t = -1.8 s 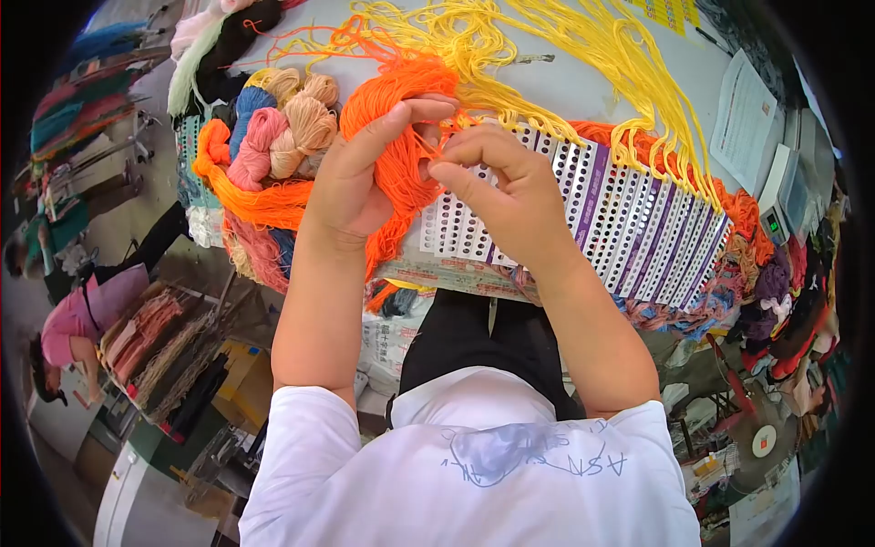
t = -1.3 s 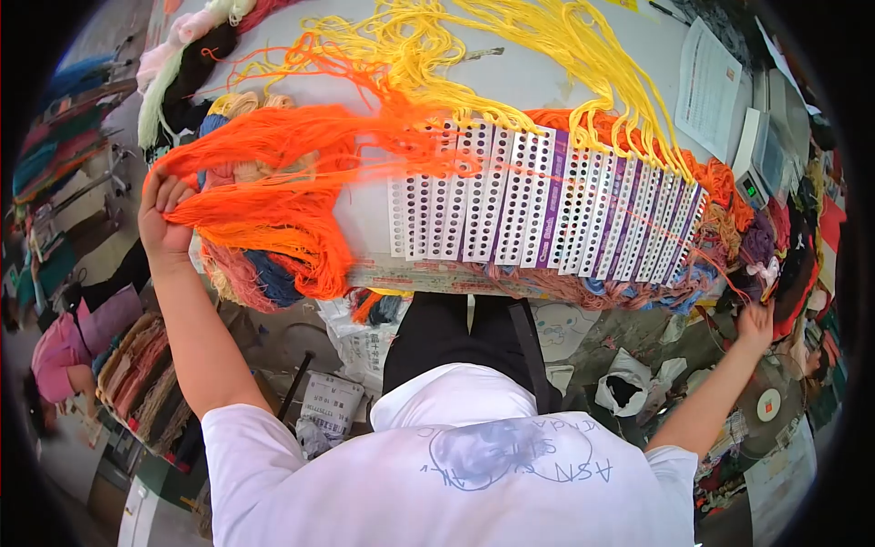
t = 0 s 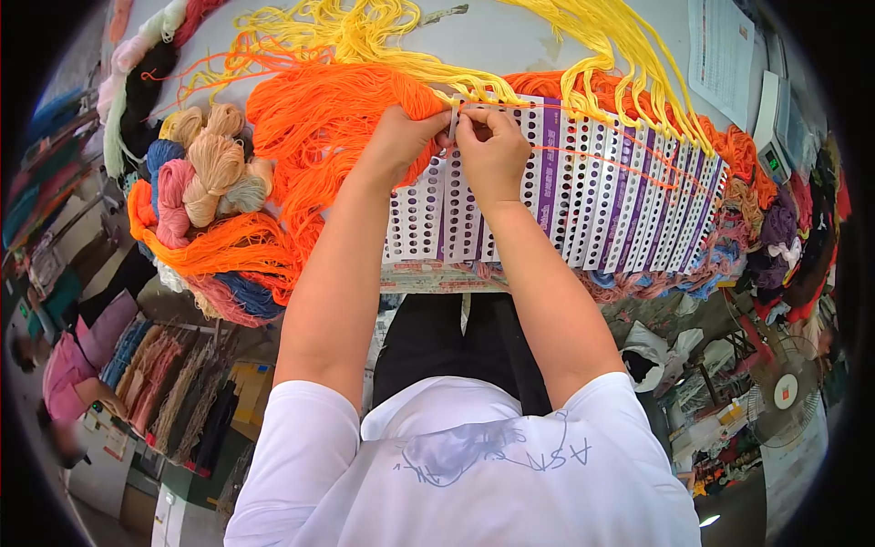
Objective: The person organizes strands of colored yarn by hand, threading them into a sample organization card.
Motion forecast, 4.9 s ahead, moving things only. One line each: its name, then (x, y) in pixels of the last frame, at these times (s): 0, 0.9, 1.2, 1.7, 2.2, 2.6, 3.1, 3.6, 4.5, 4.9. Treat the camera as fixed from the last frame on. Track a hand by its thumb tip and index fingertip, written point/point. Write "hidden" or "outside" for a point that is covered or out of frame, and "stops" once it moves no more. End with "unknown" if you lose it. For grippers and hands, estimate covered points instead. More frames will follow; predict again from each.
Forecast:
large bundle of orange yarn: (335, 126) (328, 118) (350, 112) (202, 132) (255, 160) (235, 178) (257, 178) (166, 212) (352, 101) (339, 110)
orange yarn strand: (574, 155) (578, 127) (578, 127) (359, 101) hidden hidden hidden hidden hidden hidden
orange yarn strand: hidden hidden hidden hidden hidden (312, 216) (351, 200) (754, 303) (596, 186) (598, 172)
left hand: (452, 114)/(453, 124) (357, 109)/(367, 103) (454, 122)/(457, 115) (125, 99)/(128, 105) (261, 156)/(310, 123) (244, 183)/(295, 145) (299, 179)/(315, 102) (49, 281)/(45, 264) (473, 112)/(473, 123) (433, 95)/(437, 93)
right hand: (466, 119)/(466, 117) (497, 121)/(496, 111) (474, 130)/(476, 114) (483, 117)/(487, 108) (321, 210)/(321, 169) (330, 220)/(321, 225) (390, 192)/(363, 206) (802, 324)/(802, 316) (492, 114)/(495, 114) (509, 131)/(511, 119)

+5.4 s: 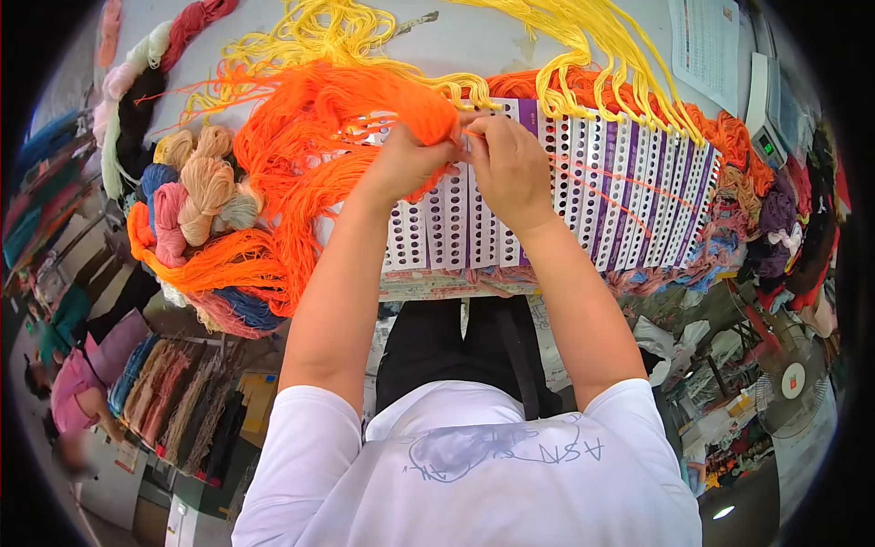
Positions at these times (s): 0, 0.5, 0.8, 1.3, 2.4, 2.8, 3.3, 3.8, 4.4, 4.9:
large bundle of orange yarn: (342, 116) (240, 128) (244, 141) (286, 159) (270, 119) (337, 107) (335, 112) (356, 108) (229, 128) (329, 135)
orange yarn strand: (574, 170) (370, 114) (362, 121) hidden hidden hidden hidden hidden hidden hidden
orange yarn strand: hidden hidden hidden hidden hidden (594, 147) (593, 150) (592, 124) (397, 113) hidden
left hand: (456, 142)/(462, 130) (166, 123)/(172, 123) (208, 108)/(221, 92) (287, 142)/(334, 126) (329, 125)/(344, 112) (462, 123)/(467, 122) (462, 113)/(461, 114) (466, 132)/(465, 124) (150, 96)/(147, 88) (347, 128)/(397, 125)
right hand: (475, 138)/(480, 128) (483, 130)/(479, 111) (441, 143)/(448, 119) (359, 193)/(355, 183) (678, 188)/(669, 173) (491, 120)/(492, 121) (496, 138)/(495, 118) (508, 131)/(512, 121) (504, 128)/(506, 113) (388, 174)/(384, 162)

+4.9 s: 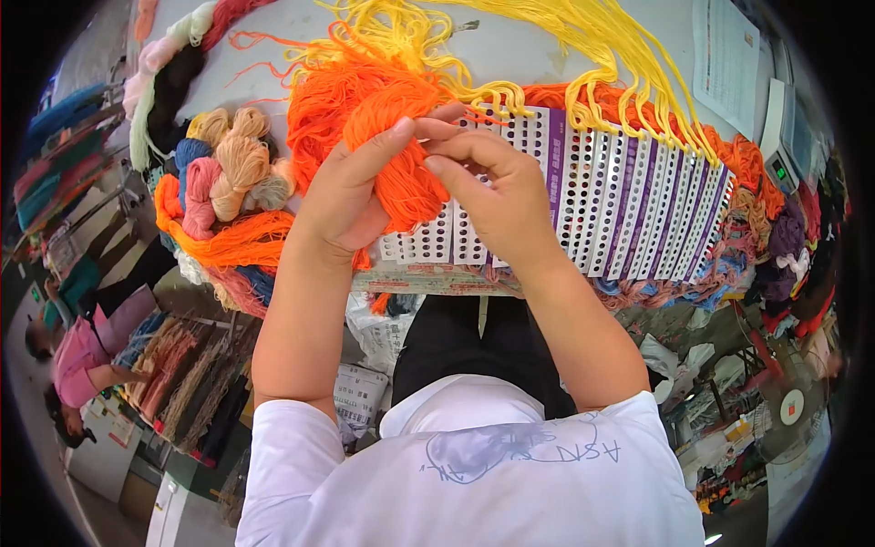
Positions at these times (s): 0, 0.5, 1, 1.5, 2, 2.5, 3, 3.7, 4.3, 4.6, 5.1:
large bundle of orange yarn: (383, 123) (372, 124) (407, 110) (328, 121) (389, 96) (392, 96) (394, 99) (410, 96) (278, 93) (400, 101) (393, 115)
orange yarn strand: hidden (446, 160) (459, 157) (630, 224) (632, 159) (626, 160) (625, 158) (536, 136) (455, 110) hidden hidden
left hand: (401, 119)/(444, 122) (429, 154)/(438, 116) (461, 159)/(470, 109) (251, 124)/(261, 122) (503, 120)/(507, 114) (523, 139)/(502, 144) (524, 127)/(519, 135) (528, 140)/(530, 131) (246, 44)/(244, 32) (439, 100)/(468, 103) (420, 112)/(469, 117)
right hand: (433, 165)/(429, 154) (458, 165)/(450, 170) (469, 168)/(468, 162) (763, 253)/(757, 238) (572, 136)/(570, 129) (534, 131)/(536, 131) (537, 145)/(538, 132) (547, 147)/(552, 137) (548, 136)/(554, 129) (457, 153)/(462, 135) (453, 161)/(451, 157)

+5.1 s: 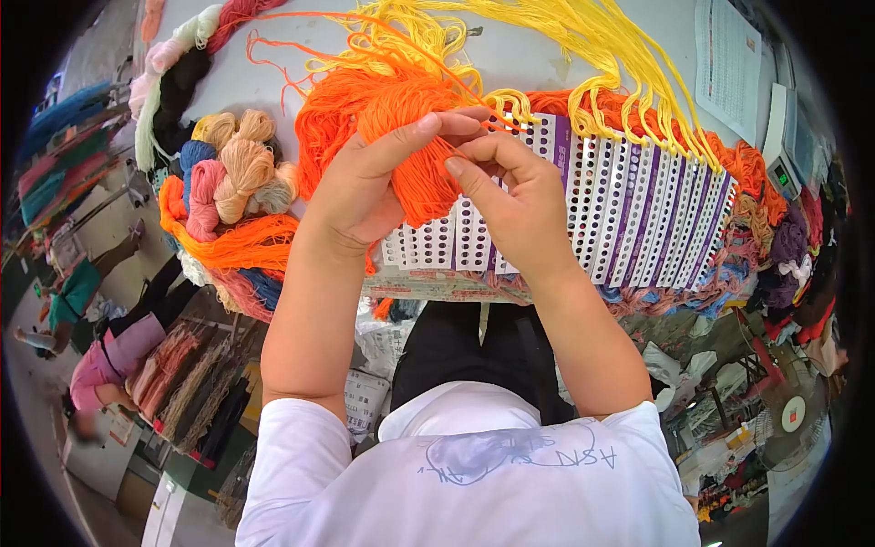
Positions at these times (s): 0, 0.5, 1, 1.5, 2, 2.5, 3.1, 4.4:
large bundle of orange yarn: (396, 120) (389, 116) (400, 108) (405, 102) (259, 133) (261, 145) (416, 93) (404, 99)
orange yarn strand: hidden (460, 156) (469, 167) (497, 137) (649, 290) (719, 222) (647, 192) (557, 141)
left hand: (423, 117)/(472, 123) (447, 138)/(456, 103) (471, 145)/(472, 93) (424, 139)/(462, 116) (152, 131)/(159, 128) (184, 127)/(191, 107) (535, 136)/(536, 143) (545, 148)/(547, 137)
right hand: (455, 167)/(454, 163) (472, 161)/(460, 162) (481, 160)/(471, 151) (539, 151)/(521, 150) (809, 348)/(810, 336) (785, 288)/(786, 270) (558, 136)/(558, 135) (563, 145)/(560, 132)

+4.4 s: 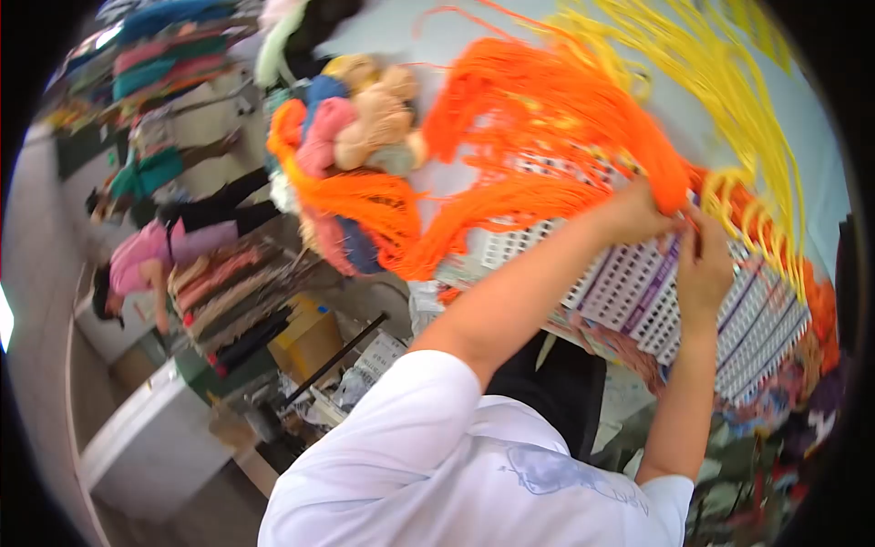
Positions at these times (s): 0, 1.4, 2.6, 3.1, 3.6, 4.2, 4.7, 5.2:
large bundle of orange yarn: (561, 116) hidden hidden hidden hidden outside (327, 212) (455, 137)
orange yarn strand: hidden hidden hidden hidden hidden hidden (780, 484) (786, 412)
right hand: (691, 225)/(693, 213) (680, 458)/(694, 443) unknown

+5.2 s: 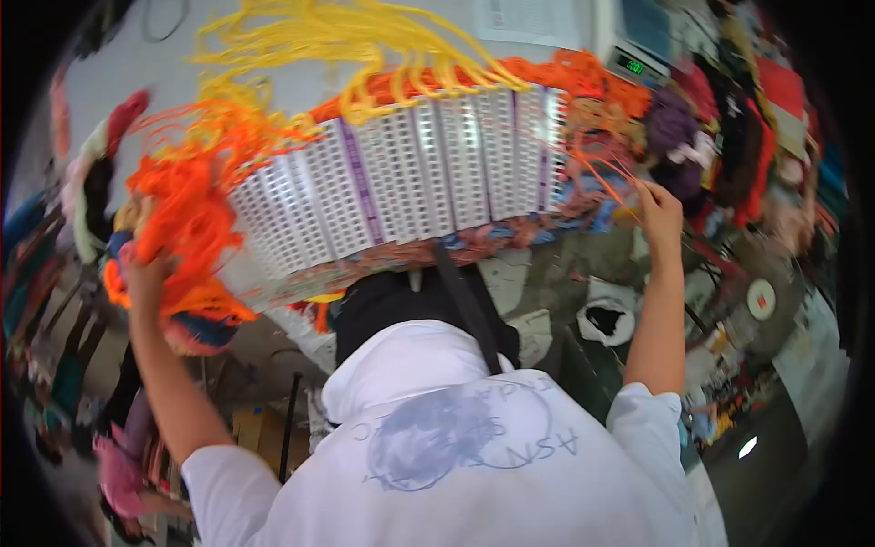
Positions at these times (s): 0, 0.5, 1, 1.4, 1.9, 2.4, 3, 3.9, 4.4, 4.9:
large bundle of orange yarn: (185, 219) (165, 238) (140, 249) (152, 243) (189, 227) (202, 210) (233, 171) (254, 161) stops
orange yarn strand: (602, 171) (627, 163) (597, 166) (566, 161) (293, 182) (406, 187) (481, 128) (445, 104) (445, 115) (382, 125)
left hand: (162, 248)/(165, 248) (113, 270)/(110, 280) (96, 246)/(127, 244) (145, 259)/(162, 216) (173, 252)/(180, 248) (172, 224)/(185, 229) (327, 144)/(335, 138) (366, 129)/(366, 130) (328, 129)/(332, 127) (308, 138)/(317, 132)
right hand: (637, 182)/(633, 182) (680, 176)/(668, 175) (625, 194)/(623, 180) (576, 157)/(569, 163) (318, 193)/(288, 180) (510, 172)/(480, 178) (526, 135)/(522, 123) (381, 134)/(379, 125) (395, 140)/(391, 108) (441, 122)/(441, 107)

